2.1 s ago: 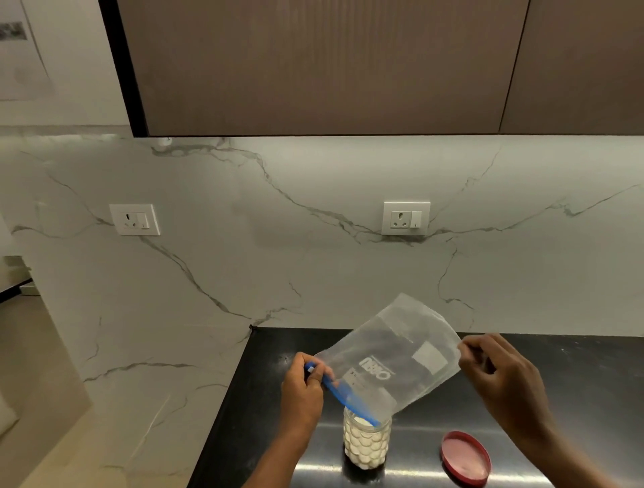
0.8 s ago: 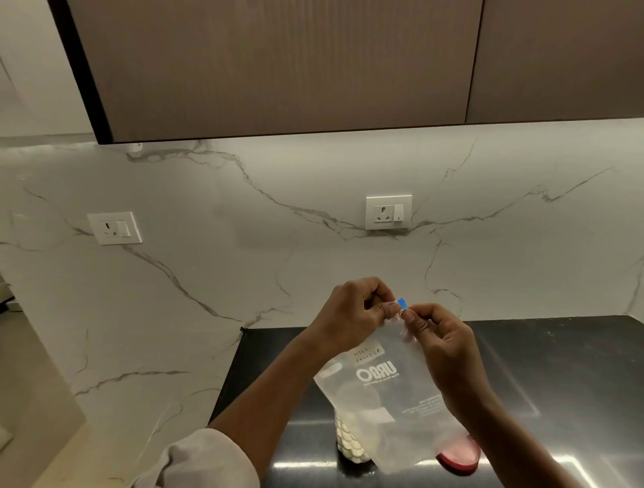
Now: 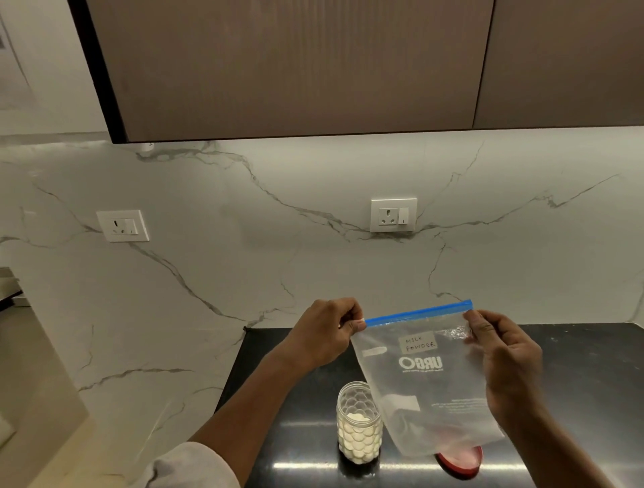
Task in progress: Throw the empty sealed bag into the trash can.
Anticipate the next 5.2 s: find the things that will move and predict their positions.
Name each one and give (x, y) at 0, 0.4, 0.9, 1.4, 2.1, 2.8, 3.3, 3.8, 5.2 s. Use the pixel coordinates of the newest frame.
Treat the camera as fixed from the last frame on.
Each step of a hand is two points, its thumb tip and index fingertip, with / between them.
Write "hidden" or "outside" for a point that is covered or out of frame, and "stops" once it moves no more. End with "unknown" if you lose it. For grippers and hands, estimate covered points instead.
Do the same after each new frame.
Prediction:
clear zip bag with blue seal: (425, 377) (406, 363) (387, 373) (372, 399) (374, 384) (236, 419) (136, 448) (97, 464) outside
left hand: (363, 320)/(359, 320) (352, 290)/(349, 291) (336, 355)/(352, 358) (325, 367)/(331, 375) (346, 355)/(344, 358) (218, 428)/(223, 391) (92, 418)/(134, 444) (77, 442)/(98, 456) outside
right hand: (470, 313)/(465, 316) (445, 356)/(433, 353) (424, 358)/(411, 351) (434, 380)/(418, 388) (389, 381)/(383, 379) (244, 430)/(245, 395) (172, 453)/(141, 449) (131, 460)/(102, 463) (170, 472)/outside

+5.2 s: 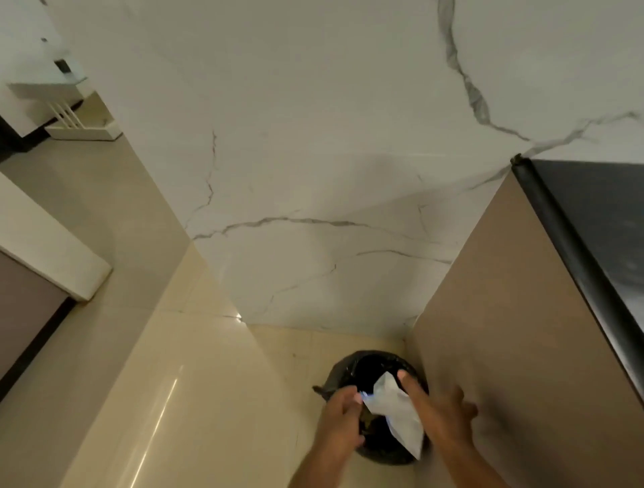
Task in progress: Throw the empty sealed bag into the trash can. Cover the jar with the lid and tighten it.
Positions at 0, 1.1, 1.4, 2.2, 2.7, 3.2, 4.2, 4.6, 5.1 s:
left hand: (358, 392)/(360, 388) outside unknown
right hand: (401, 371)/(448, 390) outside unknown

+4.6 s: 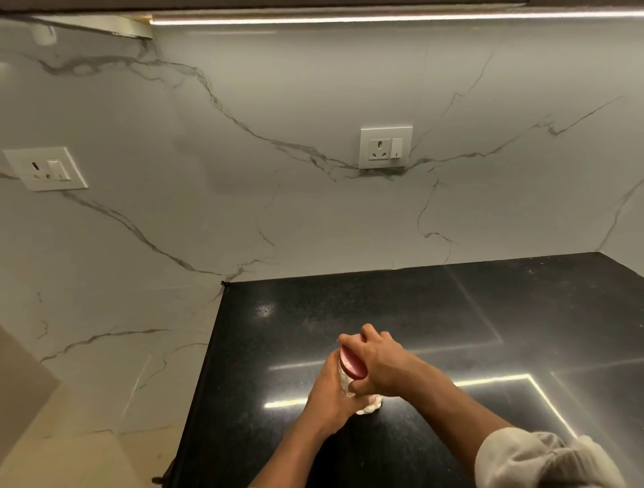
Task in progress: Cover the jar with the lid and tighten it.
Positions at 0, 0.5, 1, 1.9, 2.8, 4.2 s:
textured clear jar: (360, 387) (369, 323) (398, 328) (369, 332) (367, 336) (385, 383)
red round lid: (355, 361) (376, 289) (406, 293) (371, 300) (367, 293) (381, 345)
left hand: (381, 398)/(355, 350) (342, 316)/(379, 336) (376, 306)/(421, 327) (345, 318)/(392, 336) (342, 321)/(385, 332) (351, 377)/(363, 384)
right hand: (348, 385)/(339, 330) (355, 319)/(358, 265) (355, 283)/(390, 269) (353, 323)/(349, 273) (339, 307)/(361, 276) (360, 351)/(381, 333)

